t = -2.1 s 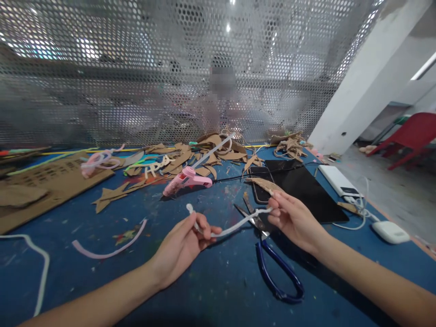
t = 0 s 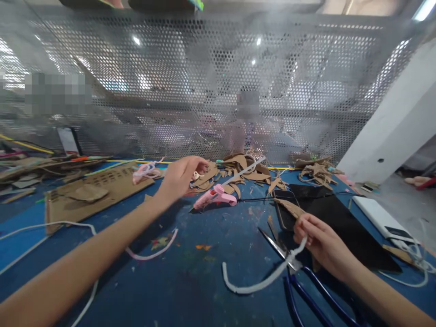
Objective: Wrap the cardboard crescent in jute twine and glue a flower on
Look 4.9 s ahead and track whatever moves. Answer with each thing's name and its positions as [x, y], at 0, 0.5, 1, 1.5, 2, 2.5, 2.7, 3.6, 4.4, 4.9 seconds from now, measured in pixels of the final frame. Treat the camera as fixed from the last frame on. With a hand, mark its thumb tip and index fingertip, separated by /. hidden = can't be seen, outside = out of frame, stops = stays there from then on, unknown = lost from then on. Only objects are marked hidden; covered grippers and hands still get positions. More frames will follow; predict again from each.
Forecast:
white pipe cleaner: [262, 285] [261, 299] [264, 286] [274, 282] [281, 293] outside outside [247, 313] [246, 324] [264, 322]
loose translucent glue stick: hidden [196, 163] [178, 105] [293, 210] [300, 200] [282, 209] [279, 213] [298, 261] [302, 251] [285, 238]
left hand: [202, 161]/[210, 169] [200, 154]/[199, 150] [145, 112]/[160, 115] [290, 265]/[283, 264] [289, 243]/[285, 237] [271, 264]/[270, 254] [261, 265]/[261, 258] [250, 286]/[239, 279] [251, 279]/[245, 275] [245, 263]/[241, 253]
right hand: [301, 222]/[301, 231] [292, 237]/[291, 246] [288, 259]/[280, 252] [300, 257]/[305, 264] [305, 243]/[298, 247] outside [292, 293]/[286, 303] [232, 205]/[228, 198] [244, 278]/[239, 262] [244, 259]/[246, 279]

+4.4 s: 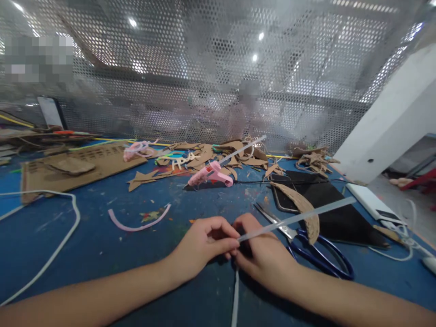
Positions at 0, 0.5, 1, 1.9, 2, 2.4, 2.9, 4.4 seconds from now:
white pipe cleaner: [236, 292] [255, 286] [250, 278] [215, 271] [224, 275] [192, 259] [254, 196] [235, 220]
loose translucent glue stick: [297, 218] [280, 208] [286, 213] [277, 227] [266, 218] [308, 250] outside [276, 219]
left hand: [243, 245]/[237, 244] [238, 231]/[234, 223] [235, 228]/[237, 224] [227, 218]/[231, 215] [227, 216]/[229, 213] [236, 235]/[238, 229] [259, 270]/[251, 268] [238, 223]/[234, 219]
right hand: [236, 250]/[231, 236] [237, 230]/[238, 248] [235, 230]/[234, 244] [234, 241]/[229, 249] [229, 267]/[233, 272] [240, 237]/[233, 235] [250, 214]/[249, 213] [238, 233]/[231, 238]

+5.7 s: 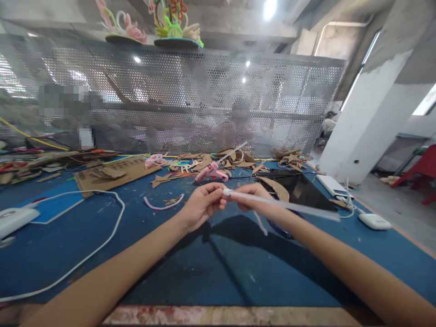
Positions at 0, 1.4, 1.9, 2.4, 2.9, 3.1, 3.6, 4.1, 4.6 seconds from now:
white pipe cleaner: [228, 193] [226, 200] [227, 198] [226, 203] [240, 200] [233, 193] [223, 215] [244, 218] [236, 208]
loose translucent glue stick: [281, 204] [235, 201] [256, 219] [255, 187] [293, 155] [274, 195] [240, 206] stops
left hand: [226, 190]/[227, 194] [226, 193]/[225, 197] [223, 190]/[221, 196] [230, 202]/[231, 197] [234, 204]/[222, 217] [228, 195]/[229, 208] [218, 187]/[231, 213] [237, 207]/[234, 203] [232, 203]/[231, 204]
right hand: [230, 196]/[232, 207] [233, 210]/[231, 217] [231, 201]/[229, 209] [233, 194]/[236, 202] [285, 149]/[284, 169] [267, 171]/[282, 180] [228, 219]/[219, 208] [233, 205]/[234, 202] [253, 240]/[234, 243]

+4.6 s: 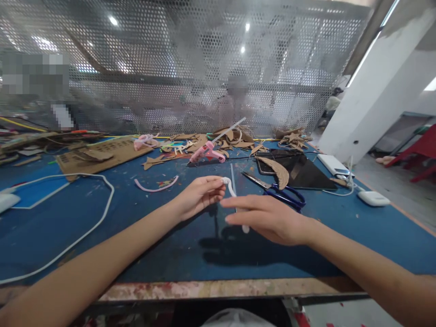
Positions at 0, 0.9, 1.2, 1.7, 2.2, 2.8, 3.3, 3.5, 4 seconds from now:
white pipe cleaner: [231, 189] [236, 189] [237, 189] [241, 192] [240, 194] [241, 198] stops
left hand: [226, 184]/[225, 185] [227, 188]/[229, 187] [234, 193]/[231, 192] [240, 201]/[237, 202] [241, 201]/[236, 195] [237, 203]/[238, 196] [243, 197]/[241, 193] [243, 198]/[240, 195] [242, 198]/[240, 198]
right hand: [249, 222]/[228, 226] [248, 199]/[249, 196] [247, 191]/[246, 192] [246, 198]/[246, 203] [243, 203]/[248, 206] [244, 208]/[256, 208] [237, 206]/[250, 207] [234, 209]/[248, 208] [236, 207]/[252, 208]

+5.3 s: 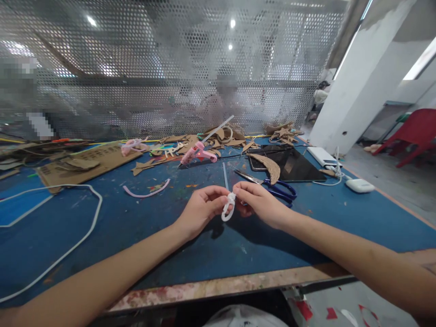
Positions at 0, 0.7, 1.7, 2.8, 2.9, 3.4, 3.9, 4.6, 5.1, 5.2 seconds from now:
white pipe cleaner: [229, 205] [226, 202] [235, 190] [231, 194] [230, 194] [228, 198] stops
right hand: [231, 189]/[236, 200] [232, 188]/[238, 199] [244, 172]/[250, 179] [238, 197]/[231, 198] [237, 199]/[231, 198] [235, 201]/[227, 200] [233, 203]/[228, 204] [230, 199]/[234, 193] [239, 197]/[241, 201] [240, 201]/[235, 207]

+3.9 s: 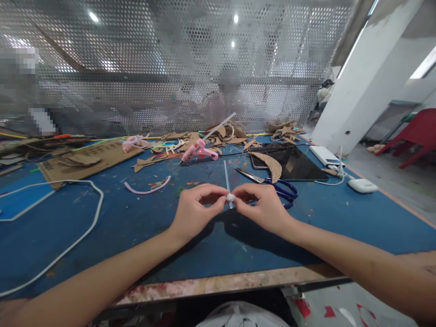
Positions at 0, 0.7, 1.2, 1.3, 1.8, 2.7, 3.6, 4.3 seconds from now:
left hand: [228, 200]/[229, 195] [233, 200]/[228, 199] [231, 192]/[232, 195] [233, 197]/[232, 194] [232, 197]/[228, 193] [229, 197]/[226, 192] [234, 196]/[230, 191] [228, 200]/[239, 192]
right hand: [234, 201]/[229, 201] [231, 197]/[235, 191] [239, 195]/[241, 199] [240, 199]/[236, 205] [233, 195]/[233, 195] [231, 195]/[233, 202] [234, 194]/[233, 199] [229, 188]/[234, 205]

